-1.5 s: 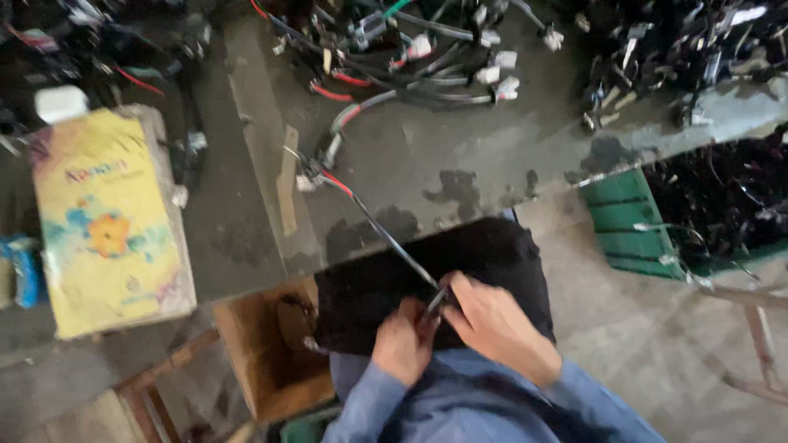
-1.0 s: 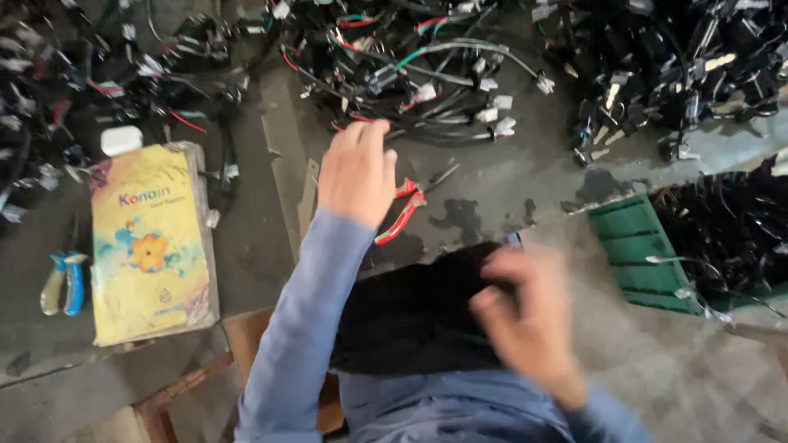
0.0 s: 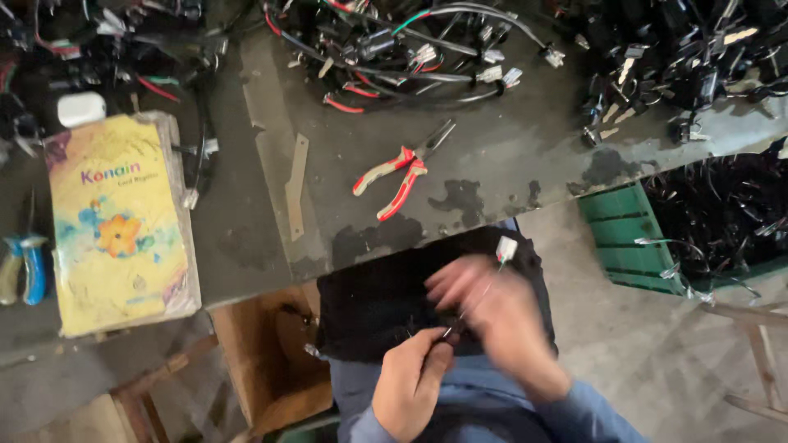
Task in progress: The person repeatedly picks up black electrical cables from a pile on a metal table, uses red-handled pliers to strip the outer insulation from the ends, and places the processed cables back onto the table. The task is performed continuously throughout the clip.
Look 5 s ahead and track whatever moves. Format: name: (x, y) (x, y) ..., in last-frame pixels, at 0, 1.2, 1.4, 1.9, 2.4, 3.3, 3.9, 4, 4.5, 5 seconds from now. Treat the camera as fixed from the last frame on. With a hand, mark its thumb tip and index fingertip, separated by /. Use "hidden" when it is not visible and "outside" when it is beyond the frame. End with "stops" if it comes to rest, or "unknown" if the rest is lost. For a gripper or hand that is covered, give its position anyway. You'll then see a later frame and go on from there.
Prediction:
red-handled pliers: (411, 162) (411, 162) (411, 162) (411, 162) (411, 162) (411, 162) (409, 320) (425, 339) (422, 316) (425, 315)
black cable with ignition switch: (456, 326) (362, 282) (353, 294) (352, 284) (361, 273) (371, 321) (437, 240) (418, 252) (399, 246) (402, 249)
left hand: (443, 350)/(447, 337) (426, 331)/(402, 300) (422, 329)/(403, 308) (427, 325)/(406, 302) (419, 326)/(397, 296) (460, 360)/(462, 339) (433, 329)/(422, 321) (439, 344)/(433, 329) (431, 330)/(423, 308) (435, 324)/(420, 314)
right hand: (473, 297)/(460, 306) (429, 337)/(422, 311) (430, 340)/(425, 309) (433, 341)/(424, 312) (428, 334)/(424, 305) (466, 349)/(452, 329) (470, 311)/(463, 286) (464, 321)/(455, 290) (450, 308)/(446, 279) (457, 299)/(453, 270)

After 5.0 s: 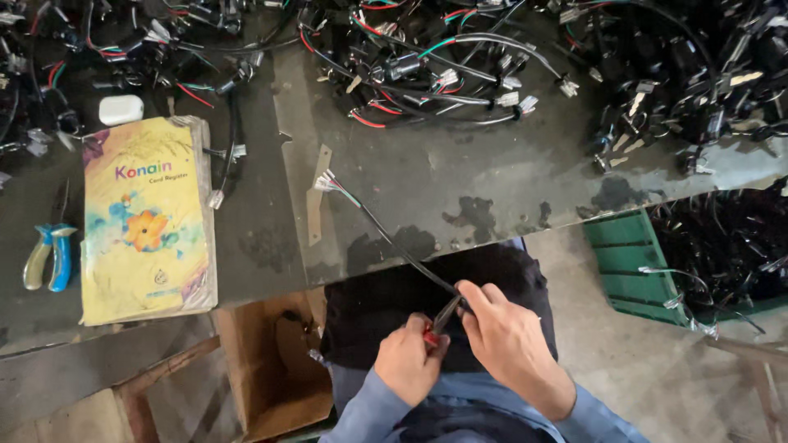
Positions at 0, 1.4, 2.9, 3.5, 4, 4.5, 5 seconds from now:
red-handled pliers: (433, 330) (377, 210) stops
black cable with ignition switch: hidden hidden (430, 129) (476, 254) (426, 284) (376, 269) (401, 287)
left hand: (443, 338)/(428, 328) (407, 229)/(370, 205) (370, 212)/(319, 182) (443, 288)/(453, 288) (419, 316)/(430, 331) (404, 289)/(404, 283) (427, 309)/(410, 280)
right hand: (466, 314)/(464, 285) (528, 189)/(562, 159) (447, 138)/(454, 131) (474, 260)/(461, 273) (454, 306)/(445, 286) (437, 318)/(432, 301) (441, 325)/(438, 295)

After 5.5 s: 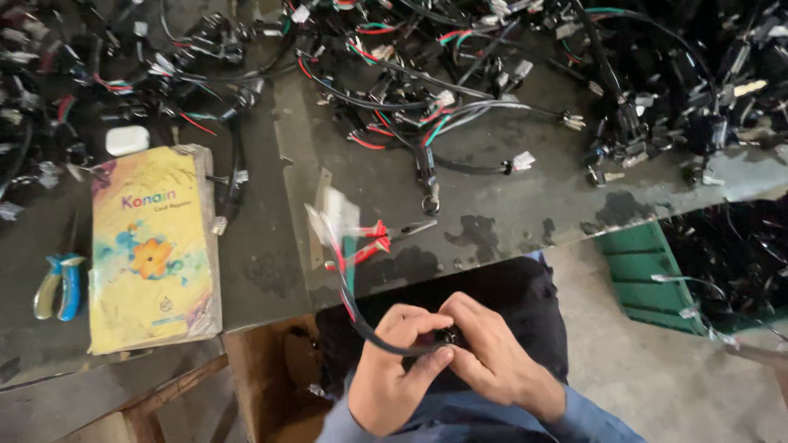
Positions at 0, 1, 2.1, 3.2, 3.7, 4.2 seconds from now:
red-handled pliers: (379, 237) (390, 239) (439, 343) (456, 342) (405, 320) (378, 232)
black cable with ignition switch: (376, 341) (460, 258) (430, 276) (415, 326) (671, 175) hidden
black cable with ignition switch: (441, 124) (441, 124) (441, 124) (441, 124) (441, 124) (474, 141)
left hand: (448, 348)/(441, 319) (402, 258)/(375, 229) (440, 358)/(430, 342) (460, 343)/(457, 318) (419, 327)/(403, 310) (395, 237)/(364, 222)
right hand: (445, 356)/(443, 328) (473, 322)/(478, 292) (469, 333)/(463, 305) (488, 381)/(476, 355) (569, 241)/(576, 230) (440, 199)/(446, 170)

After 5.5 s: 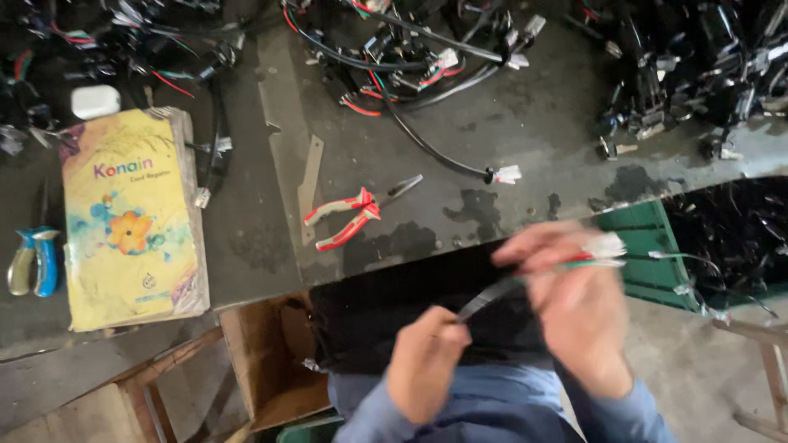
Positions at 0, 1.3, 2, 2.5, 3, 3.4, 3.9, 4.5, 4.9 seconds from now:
red-handled pliers: (367, 206) (367, 206) (367, 206) (367, 206) (399, 323) (438, 330) (417, 323) (424, 318) (435, 329)
black cable with ignition switch: (486, 298) (382, 276) (367, 284) (404, 289) (441, 238) (396, 287) (391, 259) (387, 262) (392, 335)
left hand: (459, 321)/(463, 330) (425, 325)/(407, 293) (426, 341)/(433, 317) (432, 332)/(426, 292) (421, 336)/(411, 325) (452, 329)/(447, 302) (422, 331)/(411, 316) (434, 328)/(421, 308) (446, 314)/(435, 303)
right hand: (525, 302)/(515, 287) (431, 340)/(426, 307) (436, 338)/(442, 320) (477, 329)/(460, 320) (468, 307)/(466, 282) (466, 345)/(443, 309) (449, 312)/(439, 288) (447, 309)/(448, 283) (477, 375)/(474, 355)

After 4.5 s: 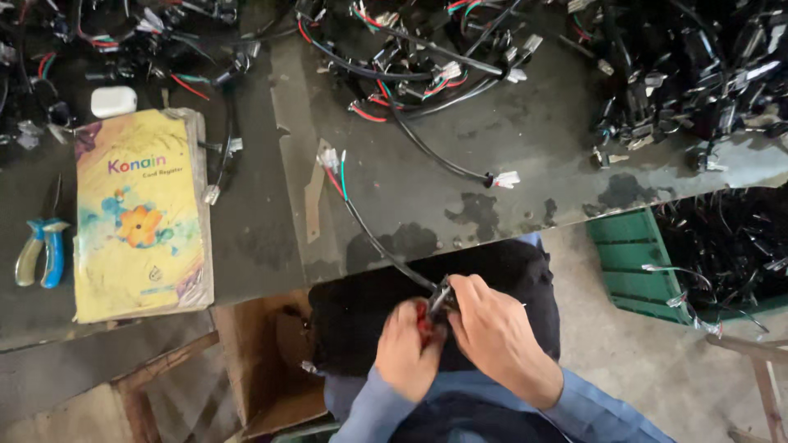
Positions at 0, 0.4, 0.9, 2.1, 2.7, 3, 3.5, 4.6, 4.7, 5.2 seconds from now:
red-handled pliers: (428, 317) (441, 321) (426, 322) (388, 194) stops
black cable with ignition switch: (394, 261) (399, 329) (462, 273) hidden hidden hidden hidden hidden hidden hidden
black cable with ignition switch: (348, 68) (348, 68) (348, 68) outside outside (442, 234) (480, 334) (351, 279) (361, 275) (389, 275)
left hand: (437, 329)/(425, 309) (451, 311)/(441, 298) (441, 327)/(426, 312) outside outside (415, 264)/(417, 264) (462, 347)/(455, 341) (434, 324)/(406, 293) (419, 312)/(405, 281) (432, 315)/(410, 284)
right hand: (451, 309)/(453, 283) (480, 369)/(477, 350) (481, 302)/(485, 288) (350, 361)/(349, 354) (349, 413)/(352, 397) (493, 268)/(466, 270) (506, 281)/(502, 294) (434, 326)/(429, 303) (434, 318)/(430, 294) (434, 334)/(434, 301)

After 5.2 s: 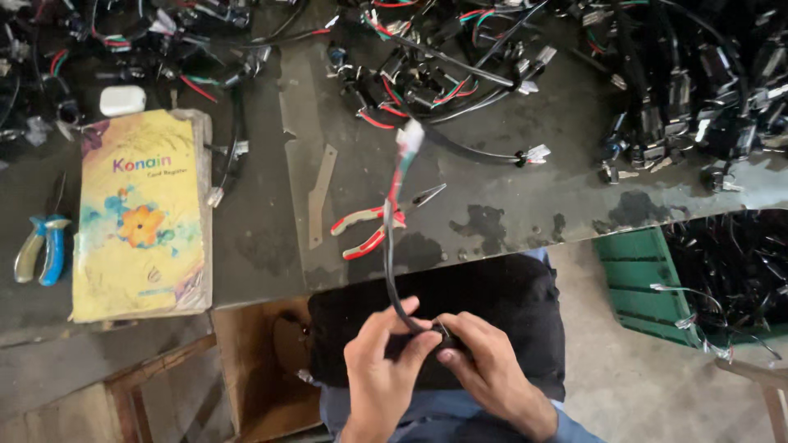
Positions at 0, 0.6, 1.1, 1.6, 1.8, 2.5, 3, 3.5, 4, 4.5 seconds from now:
red-handled pliers: (393, 215) (393, 215) (393, 215) (393, 215) (393, 215) (390, 219) (447, 342) (436, 335) (439, 341) (447, 349)
black cable with ignition switch: (394, 295) (410, 291) (386, 293) (377, 299) (374, 299) (454, 230) (423, 287) (421, 264) (409, 277) (404, 332)
left hand: (436, 336)/(414, 305) (434, 338)/(417, 310) (423, 343)/(402, 302) (451, 355)/(450, 328) (437, 335)/(440, 323) (401, 251)/(381, 217) (462, 354)/(453, 336) (440, 345)/(429, 330) (447, 347)/(435, 328) (462, 340)/(450, 323)
right hand: (437, 356)/(437, 322) (439, 358)/(438, 323) (442, 359)/(440, 327) (439, 362)/(438, 332) (442, 345)/(448, 324) (468, 310)/(469, 286) (477, 357)/(461, 319) (464, 324)/(460, 300) (463, 328)/(468, 297) (487, 390)/(475, 359)

